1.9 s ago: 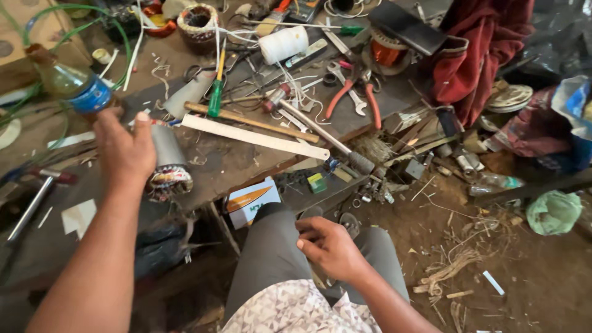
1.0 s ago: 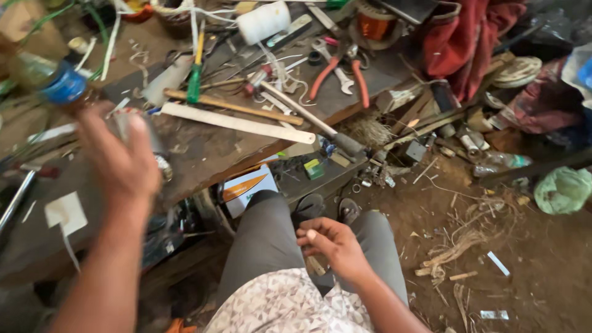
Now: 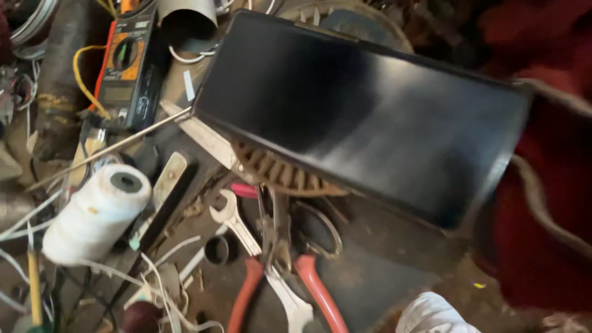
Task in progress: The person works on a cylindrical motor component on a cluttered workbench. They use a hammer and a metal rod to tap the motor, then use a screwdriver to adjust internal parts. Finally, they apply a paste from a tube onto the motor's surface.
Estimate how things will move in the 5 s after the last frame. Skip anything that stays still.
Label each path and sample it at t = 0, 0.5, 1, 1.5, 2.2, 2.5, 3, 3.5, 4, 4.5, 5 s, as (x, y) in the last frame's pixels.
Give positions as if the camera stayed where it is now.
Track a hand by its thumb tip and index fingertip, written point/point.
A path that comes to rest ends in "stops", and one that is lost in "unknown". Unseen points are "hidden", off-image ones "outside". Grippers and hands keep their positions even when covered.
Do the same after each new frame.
blue and white paste tube: hidden hidden (293, 224) (215, 270) (137, 255) (110, 256) (104, 270) (117, 272) (93, 261) (49, 264) (54, 270)
left hand: (250, 275)/(255, 267) (245, 291)/(244, 279) (269, 290)/(253, 255) (210, 292)/(206, 253) (138, 296)/(98, 274) (66, 310)/(34, 309) (48, 323)/(17, 329) (68, 318)/(45, 326) (56, 298)/(36, 305) (48, 232)/(15, 228) (78, 241)/(83, 233)
right hand: (321, 233)/(327, 229) (309, 208)/(316, 209) (318, 236)/(301, 227) (251, 282)/(244, 258) (158, 238)/(156, 233) (134, 211)/(113, 231) (126, 230)/(75, 271) (128, 231)/(75, 275) (152, 213)/(114, 240) (171, 215)/(157, 209) (174, 231)/(144, 203)

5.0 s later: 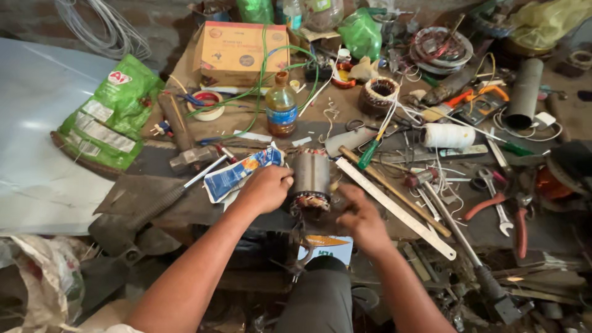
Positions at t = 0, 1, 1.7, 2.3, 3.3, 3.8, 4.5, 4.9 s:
left hand: (289, 179)/(290, 175) (281, 195)/(303, 172) (278, 200)/(300, 173) (283, 205)/(301, 184) (326, 192)/(311, 200) (301, 206)/(298, 202) (292, 219)/(283, 193) (291, 225)/(284, 191)
right hand: (339, 222)/(334, 187) (341, 223)/(336, 182) (318, 194)/(324, 154) (330, 195)/(320, 153) (386, 215)/(373, 181) (355, 227)/(342, 193) (334, 193)/(328, 161) (323, 187)/(316, 157)

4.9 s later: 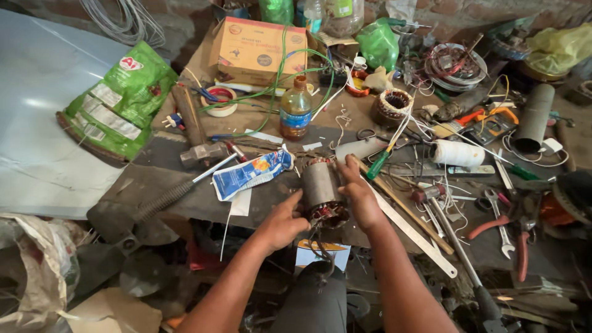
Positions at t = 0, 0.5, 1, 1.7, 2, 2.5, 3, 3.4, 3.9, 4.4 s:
left hand: (305, 226)/(299, 191) (302, 228)/(298, 189) (297, 231)/(298, 193) (293, 230)/(301, 197) stops
right hand: (341, 192)/(335, 162) (324, 202)/(311, 165) (309, 204)/(299, 171) (304, 212)/(303, 174) (313, 220)/(312, 181) (318, 202)/(316, 166) (319, 215)/(318, 177) (345, 191)/(356, 165) (336, 197)/(350, 172) (318, 196)/(340, 163)

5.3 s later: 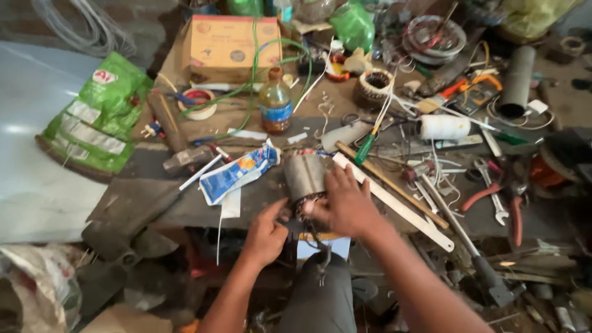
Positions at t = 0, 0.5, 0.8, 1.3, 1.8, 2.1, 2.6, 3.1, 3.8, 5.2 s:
cylindrical steel motor stator with copper windings: (306, 179) (295, 180) (297, 179) (294, 178) (298, 181) (298, 181) (298, 181) (298, 181) (292, 187) (294, 185)
blue and white paste tube: (237, 173) (237, 173) (237, 173) (237, 173) (237, 173) (245, 167) (246, 162) (232, 170) (233, 215) (248, 258)
left hand: (283, 225)/(288, 198) (279, 229)/(286, 206) (280, 229)/(286, 203) (279, 230)/(284, 202) (278, 231)/(281, 203) (257, 189)/(247, 167) (254, 171)/(244, 149) (243, 168)/(240, 162) (254, 208)/(252, 188) (269, 276)/(267, 259)
right hand: (311, 209)/(330, 171) (295, 200)/(310, 160) (299, 223)/(320, 173) (295, 216)/(309, 164) (308, 217)/(326, 176) (319, 219)/(330, 178) (319, 224)/(329, 184) (310, 225)/(319, 182) (303, 226)/(307, 182) (327, 290)/(286, 239)

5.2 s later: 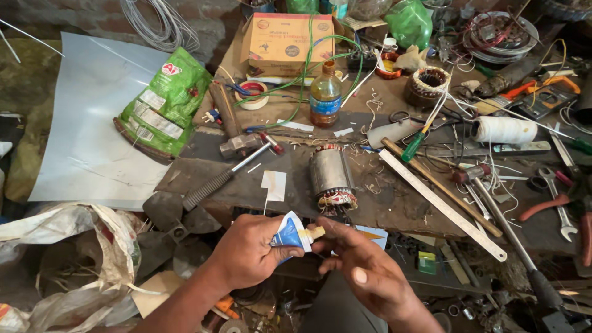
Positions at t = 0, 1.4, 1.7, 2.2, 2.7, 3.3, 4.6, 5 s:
cylindrical steel motor stator with copper windings: (332, 175) (332, 175) (329, 178) (324, 178) (321, 180) (317, 175) (308, 192) (291, 194)
blue and white paste tube: (285, 235) (253, 150) stops
left hand: (303, 253)/(302, 237) (337, 205)/(320, 191) (331, 214)/(313, 214) (318, 214)/(308, 215) (316, 214)/(307, 214) (319, 209)/(307, 213) (284, 212)/(298, 219) (261, 222)/(288, 236)
right hand: (359, 273)/(322, 222) (369, 198)/(371, 171) (352, 191)/(350, 155) (335, 187)/(346, 156) (336, 186)/(335, 154) (359, 208)/(352, 174) (373, 239)/(366, 194) (339, 236)/(347, 194)

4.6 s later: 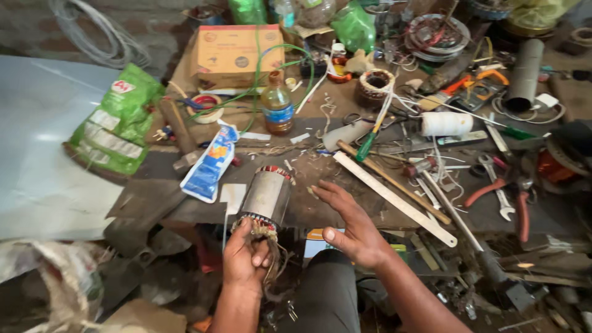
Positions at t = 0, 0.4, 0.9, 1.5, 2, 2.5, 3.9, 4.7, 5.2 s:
cylindrical steel motor stator with copper windings: (266, 198) (246, 204) (260, 216) (268, 224) (271, 220) (267, 217) (264, 216) (272, 216) (280, 216)
left hand: (243, 221)/(258, 226) (216, 235)/(245, 244) (233, 246)/(251, 260) (246, 256)/(264, 261) (248, 261)/(263, 261) (227, 257)/(245, 248) (218, 256)/(236, 254) (230, 255)/(248, 250) (242, 258)/(263, 254)
right hand: (325, 236)/(318, 193) (291, 237)/(298, 196) (280, 261)/(276, 195) (265, 289)/(247, 212) (286, 286)/(273, 211) (319, 245)/(322, 198) (286, 253)/(306, 196) (302, 266)/(289, 223) (308, 232)/(290, 215)

